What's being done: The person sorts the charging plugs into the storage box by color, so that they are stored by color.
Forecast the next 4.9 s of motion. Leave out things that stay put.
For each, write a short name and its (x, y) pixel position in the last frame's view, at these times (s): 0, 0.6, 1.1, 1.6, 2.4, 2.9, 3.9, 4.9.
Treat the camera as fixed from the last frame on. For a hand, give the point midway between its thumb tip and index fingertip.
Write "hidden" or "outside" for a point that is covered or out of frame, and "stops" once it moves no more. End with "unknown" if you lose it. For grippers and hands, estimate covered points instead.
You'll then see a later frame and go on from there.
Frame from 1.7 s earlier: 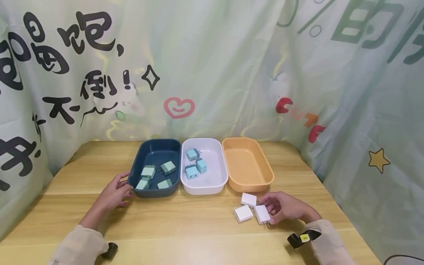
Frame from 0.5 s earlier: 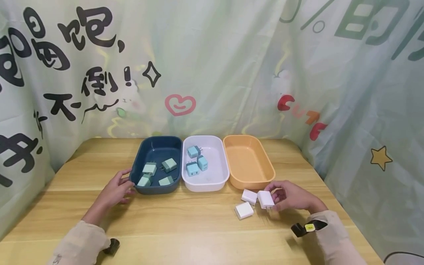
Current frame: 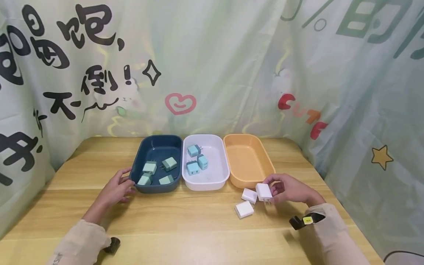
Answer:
white charging plug: (264, 192) (260, 183) (257, 177) (254, 171) (249, 162) (244, 158) (239, 152) (232, 157)
right hand: (271, 196) (268, 187) (265, 179) (262, 173) (256, 165) (251, 160) (245, 154) (255, 152)

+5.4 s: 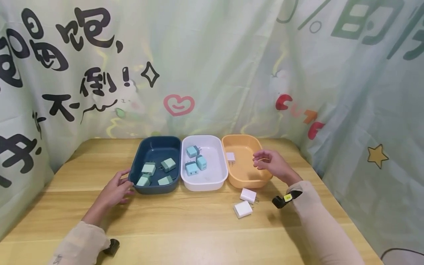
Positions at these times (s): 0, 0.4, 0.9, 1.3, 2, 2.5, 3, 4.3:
white charging plug: (248, 196) (248, 196) (248, 196) (248, 196) (247, 195) (251, 195) (256, 190) (250, 165)
right hand: (259, 161) (260, 172) (262, 190) (261, 198) (255, 201) (259, 199) (264, 194) (259, 168)

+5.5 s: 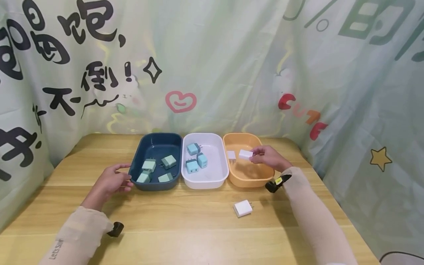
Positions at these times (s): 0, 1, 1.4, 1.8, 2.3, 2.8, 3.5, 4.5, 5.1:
white charging plug: (242, 208) (242, 208) (242, 208) (242, 208) (242, 208) (242, 208) (242, 208) (242, 207) (241, 198)
right hand: (254, 157) (250, 152) (250, 151) (253, 149) (257, 156) (255, 169) (252, 195) (249, 210) (249, 204)

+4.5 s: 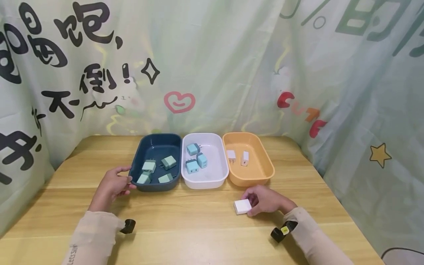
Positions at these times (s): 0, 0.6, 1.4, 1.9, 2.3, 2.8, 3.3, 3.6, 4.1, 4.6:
white charging plug: (242, 206) (241, 197) (242, 176) (240, 165) (239, 157) (237, 151) (237, 145) (237, 144) (237, 147) (240, 153)
right hand: (249, 210) (249, 203) (249, 181) (247, 169) (246, 160) (243, 154) (242, 147) (243, 146) (242, 148) (246, 153)

